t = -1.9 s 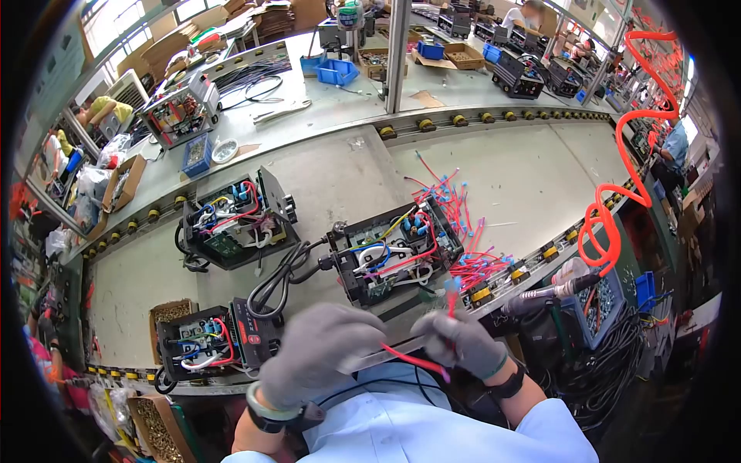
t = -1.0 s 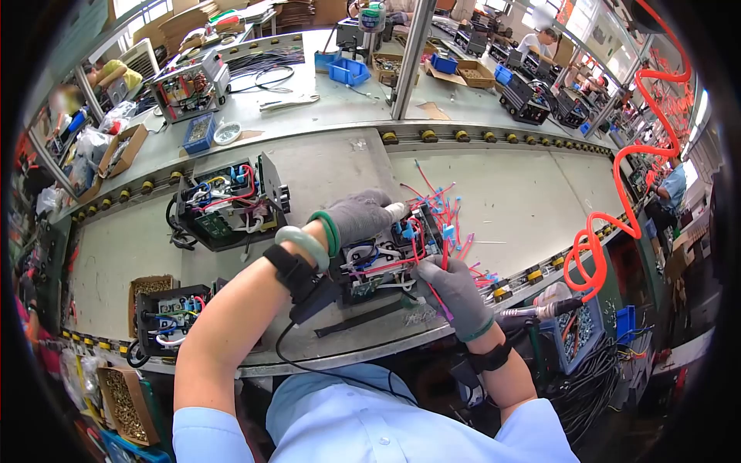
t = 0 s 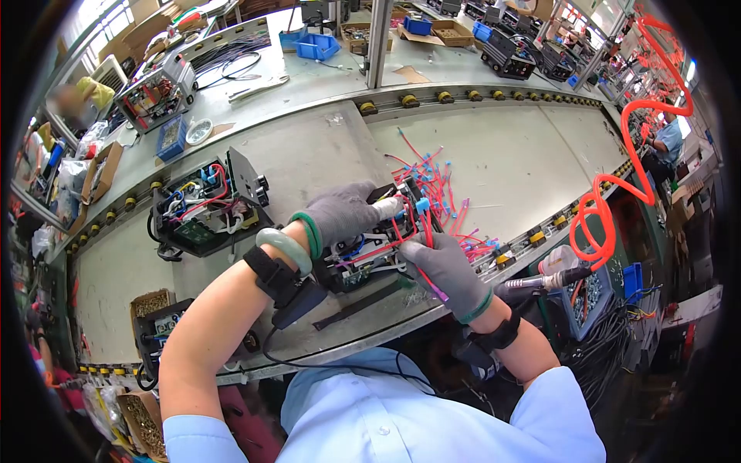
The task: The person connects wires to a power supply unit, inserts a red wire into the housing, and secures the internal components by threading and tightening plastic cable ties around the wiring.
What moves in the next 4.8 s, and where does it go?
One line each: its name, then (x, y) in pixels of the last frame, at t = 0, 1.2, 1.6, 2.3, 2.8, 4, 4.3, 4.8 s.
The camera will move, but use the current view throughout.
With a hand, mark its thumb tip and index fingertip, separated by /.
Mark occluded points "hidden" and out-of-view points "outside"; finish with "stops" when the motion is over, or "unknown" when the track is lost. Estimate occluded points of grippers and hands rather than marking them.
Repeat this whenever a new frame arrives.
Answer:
red wire with connectors: (397, 229) (405, 243) (408, 241) (391, 229) (388, 210) (381, 248) stops
red wire with connectors: (425, 234) (441, 263) (371, 291) (347, 281) (344, 272) (352, 289) (303, 319) (250, 348)
red wire with connectors: (431, 234) (452, 269) (377, 283) (349, 283) (347, 277) (359, 296) (306, 326) (250, 355)
left hand: (405, 205)/(373, 204) (389, 224)/(373, 186) (350, 295)/(351, 278) (342, 293)/(309, 274) (338, 285)/(309, 271) (279, 367)/(252, 327) (129, 355)/(123, 343) (162, 381)/(140, 367)
right hand: (403, 246)/(402, 260) (421, 266)/(414, 252) (368, 286)/(362, 271) (363, 267)/(365, 266) (360, 258)/(358, 253) (346, 318)/(334, 297) (270, 382)/(268, 377) (254, 364)/(247, 356)

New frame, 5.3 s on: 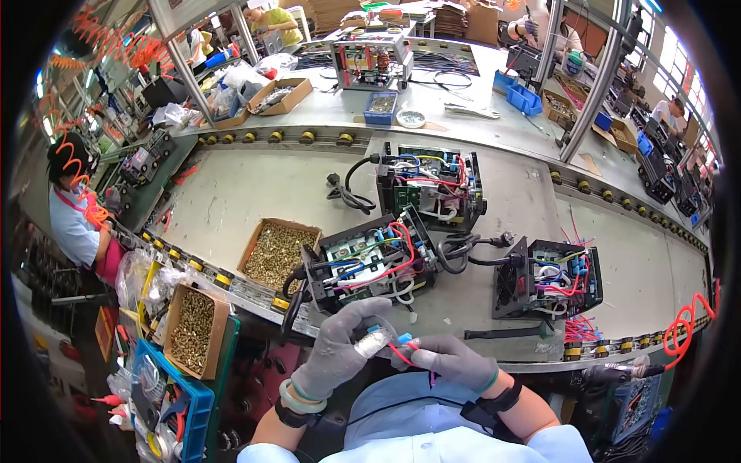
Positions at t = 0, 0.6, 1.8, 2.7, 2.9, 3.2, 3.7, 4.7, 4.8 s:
red wire with connectors: (399, 353) (435, 317) (393, 271) stops
red wire with connectors: (421, 358) (442, 296) (408, 267) (410, 270) (411, 269) (413, 265) stops
left hand: (387, 334)/(391, 313) (382, 252)/(387, 234) (317, 208)/(311, 202) (392, 235)/(374, 235) (394, 236)/(373, 233) (395, 238)/(375, 231) (393, 232)/(371, 234) (392, 238)/(360, 218) (394, 239)/(360, 220)
right hand: (415, 353)/(396, 352) (433, 307)/(423, 317) (398, 275)/(382, 270) (395, 270)/(383, 274) (396, 270)/(383, 273) (401, 266)/(384, 272) (406, 268)/(386, 272) stops

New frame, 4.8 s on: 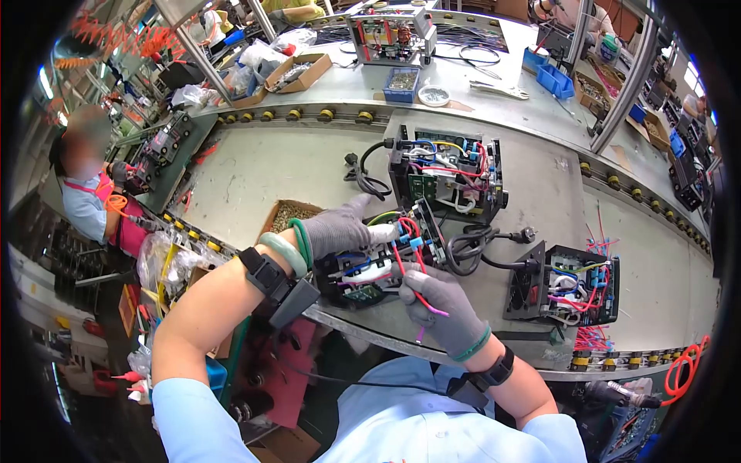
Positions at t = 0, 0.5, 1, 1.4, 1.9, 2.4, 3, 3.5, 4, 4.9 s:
open black power supply unit: (380, 258) (379, 256) (376, 261) (355, 257) (363, 253) (374, 256) (375, 251) (379, 251) (381, 250) (387, 252)
red wire with connectors: (401, 264) (400, 274) (408, 267) (408, 247) (393, 256) (394, 254) (393, 244) (396, 247) (397, 245) (401, 266)
red wire with connectors: (423, 267) (422, 273) (445, 301) (408, 283) (362, 309) (352, 313) (353, 307) (351, 311) (355, 309) (486, 325)
left hand: (401, 236)/(370, 210) (405, 238)/(380, 229) (404, 238)/(389, 230) (372, 290)/(375, 263) (342, 302)/(338, 293) (338, 294)/(302, 245) (335, 296)/(299, 240) (337, 297)/(301, 243) (338, 294)/(302, 245) (390, 276)/(381, 264)
right hand: (411, 273)/(396, 271) (405, 277)/(391, 272) (423, 304)/(414, 281) (382, 288)/(383, 274) (368, 305)/(364, 292) (360, 294)/(357, 287) (358, 295)/(361, 284) (357, 291)/(353, 282) (358, 286)/(354, 279) (469, 302)/(454, 304)

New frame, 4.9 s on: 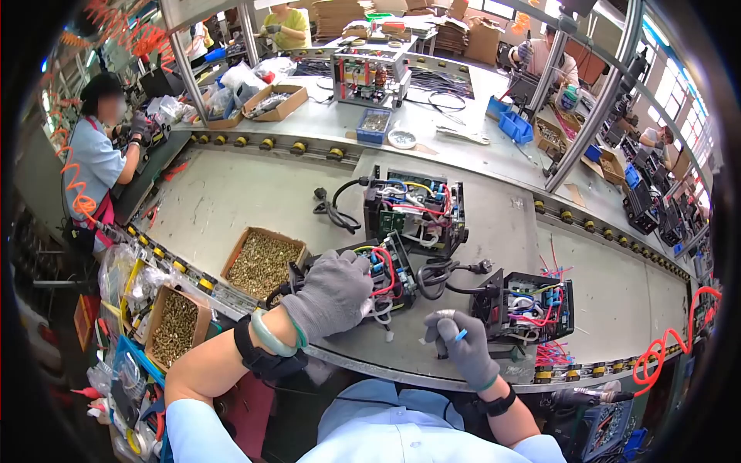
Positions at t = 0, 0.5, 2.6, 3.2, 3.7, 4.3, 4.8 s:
open black power supply unit: (361, 280) (359, 283) (362, 303) stops
red wire with connectors: (376, 292) (381, 291) (356, 319) stops
red wire with connectors: (456, 339) (428, 353) hidden hidden hidden (494, 420) (495, 375)
left hand: (367, 300)/(359, 289) (371, 303)/(371, 298) (323, 386)/(320, 387) (327, 369)/(324, 371) (323, 370)/(321, 370) (358, 419)/(367, 408) (433, 428)/(460, 405)
right hand: (441, 320)/(426, 324) (414, 345)/(403, 340) (481, 399)/(481, 398) (490, 397)/(489, 395) (476, 417)/(476, 412) (499, 424)/(488, 424) (566, 430)/(563, 431)

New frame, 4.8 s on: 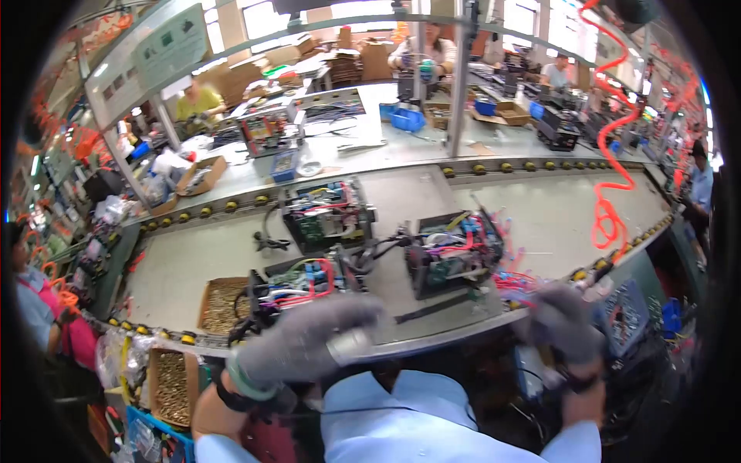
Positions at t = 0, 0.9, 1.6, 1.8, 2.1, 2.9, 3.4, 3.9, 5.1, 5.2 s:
red wire with connectors: (441, 305) (369, 206) (343, 186) (339, 196) (337, 197) (340, 199) (341, 203) (344, 206) (348, 217) (349, 219)
left hand: (365, 340)/(376, 309) (315, 183)/(314, 181) (330, 185)/(325, 194) (322, 197)/(316, 205) (326, 177)/(325, 182) (336, 181)/(333, 192) (338, 185)/(334, 194) stops
right hand: (533, 312)/(529, 314) (373, 217)/(371, 217) (343, 184)/(347, 193) (338, 197)/(345, 208) (337, 199)/(344, 210) (335, 198)/(338, 208) (338, 200)/(341, 211) (337, 201)/(340, 212) stops

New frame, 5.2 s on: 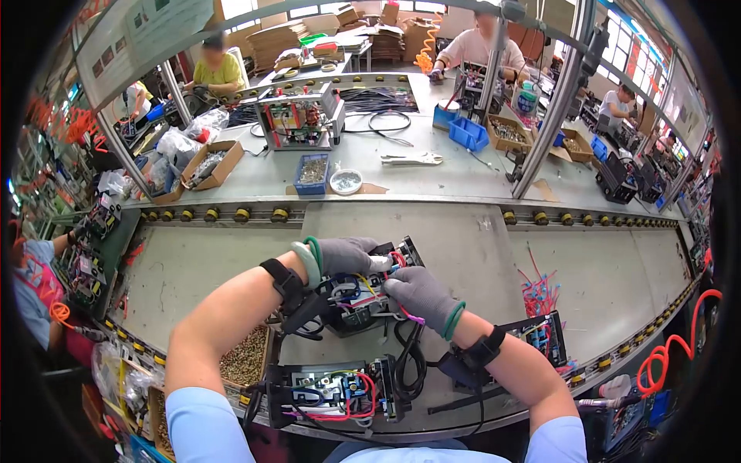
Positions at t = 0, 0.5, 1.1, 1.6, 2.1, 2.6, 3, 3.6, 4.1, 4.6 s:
red wire with connectors: (401, 303) (393, 307) (397, 285) (382, 259) (380, 282) (352, 296) (349, 294) (342, 300) stops
left hand: (393, 266)/(380, 259) (392, 267)/(372, 257) (394, 270)/(374, 255) (360, 285)/(366, 262) (376, 270)/(360, 271) (333, 319)/(303, 288) (338, 325)/(306, 277) (336, 327)/(304, 280) stops
right hand: (388, 285)/(388, 297) (386, 285)/(390, 286) (393, 288)/(389, 285) (380, 262)/(374, 256) (376, 283)/(373, 277) (355, 306)/(357, 304) (363, 303)/(364, 304) (360, 303)/(364, 303) (357, 309)/(355, 299) (354, 304)/(355, 301)

